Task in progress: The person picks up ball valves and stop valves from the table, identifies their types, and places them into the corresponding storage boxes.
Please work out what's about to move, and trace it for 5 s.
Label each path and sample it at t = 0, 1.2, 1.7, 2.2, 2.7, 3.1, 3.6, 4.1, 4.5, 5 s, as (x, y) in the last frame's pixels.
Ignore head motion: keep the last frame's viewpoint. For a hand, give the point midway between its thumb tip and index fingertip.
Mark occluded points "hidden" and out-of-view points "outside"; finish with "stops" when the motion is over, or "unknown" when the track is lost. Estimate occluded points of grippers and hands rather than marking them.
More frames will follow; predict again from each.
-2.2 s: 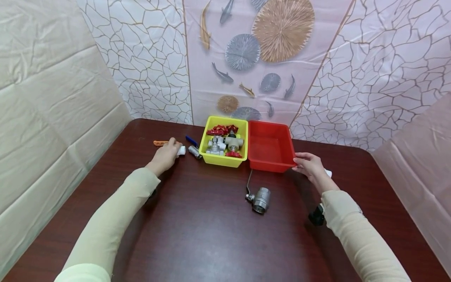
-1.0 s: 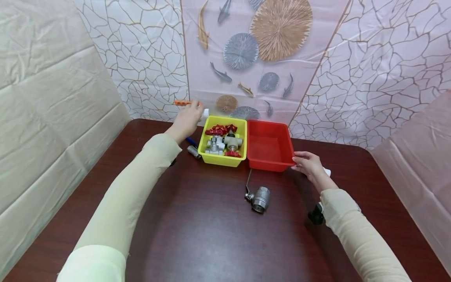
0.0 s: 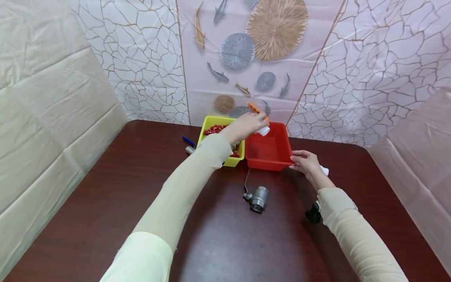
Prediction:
white plastic ball valve with orange handle: (261, 125) (258, 149) stops
left hand: (265, 127) (264, 156) (265, 158) unknown

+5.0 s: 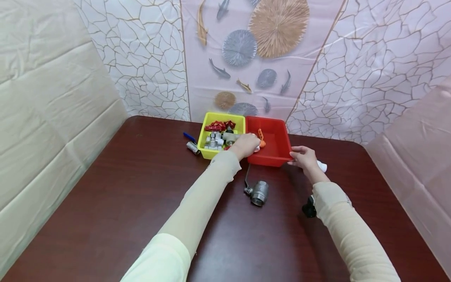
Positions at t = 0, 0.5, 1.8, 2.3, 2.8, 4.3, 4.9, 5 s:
left hand: (261, 149) (260, 149) (244, 156) (225, 154) (200, 145) (158, 147) (153, 150) (153, 150)
right hand: (294, 150) (294, 150) (296, 152) (297, 154) (291, 150) (198, 155) (179, 155) (178, 153)

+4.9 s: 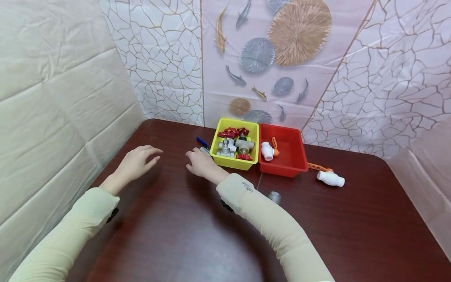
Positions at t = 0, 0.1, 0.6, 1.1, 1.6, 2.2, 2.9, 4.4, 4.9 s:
small metal ball valve with blue handle: (204, 149) (204, 149) (204, 149) (203, 148) (203, 148) (200, 148) (191, 150) (227, 142) (251, 141)
left hand: (166, 154) (166, 154) (165, 158) (163, 158) (163, 159) (162, 160) (164, 162) (183, 158) (207, 156)
right hand: (191, 160) (191, 158) (191, 153) (199, 151) (202, 153) (201, 154) (193, 158) (230, 147) (253, 149)

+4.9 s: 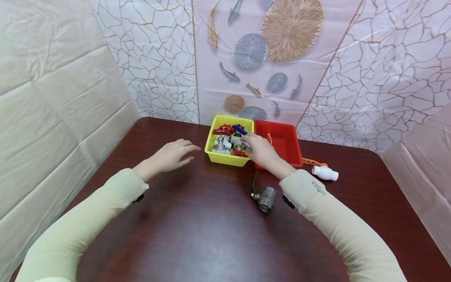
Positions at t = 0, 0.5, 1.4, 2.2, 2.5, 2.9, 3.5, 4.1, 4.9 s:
small metal ball valve with blue handle: (245, 137) (264, 141) (281, 144) (280, 140) (280, 141) stops
left hand: (202, 154) (230, 156) (259, 163) (256, 168) stops
right hand: (248, 145) (266, 148) (284, 150) (281, 145) (281, 144) (280, 147) stops

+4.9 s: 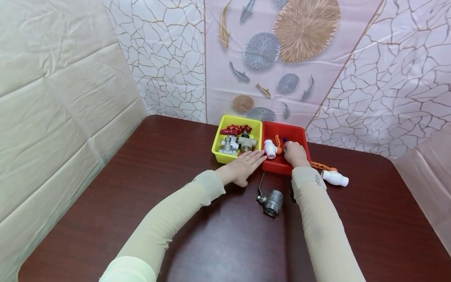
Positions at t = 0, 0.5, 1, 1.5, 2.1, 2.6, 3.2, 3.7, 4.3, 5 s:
left hand: (261, 169) (261, 170) (261, 170) (264, 168) (268, 165) (277, 172) (290, 193) (291, 206) (286, 213) (285, 214)
right hand: (288, 151) (291, 149) (291, 146) (293, 144) (305, 146) (311, 152) (314, 157) stops

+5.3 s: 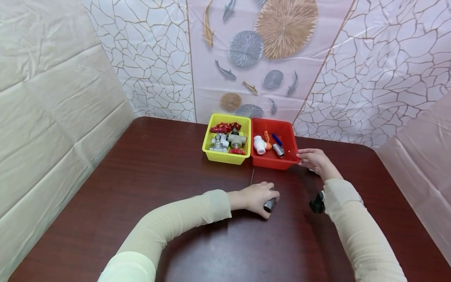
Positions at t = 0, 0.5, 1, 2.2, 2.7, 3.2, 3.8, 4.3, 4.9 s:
large steel ball valve with metal lever: (266, 201) (269, 205) (267, 207) (265, 183) (269, 163) (265, 151) (266, 141) (265, 142) (261, 146)
left hand: (276, 208) (278, 212) (276, 214) (274, 192) (279, 172) (276, 159) (278, 147) (277, 149) (274, 149)

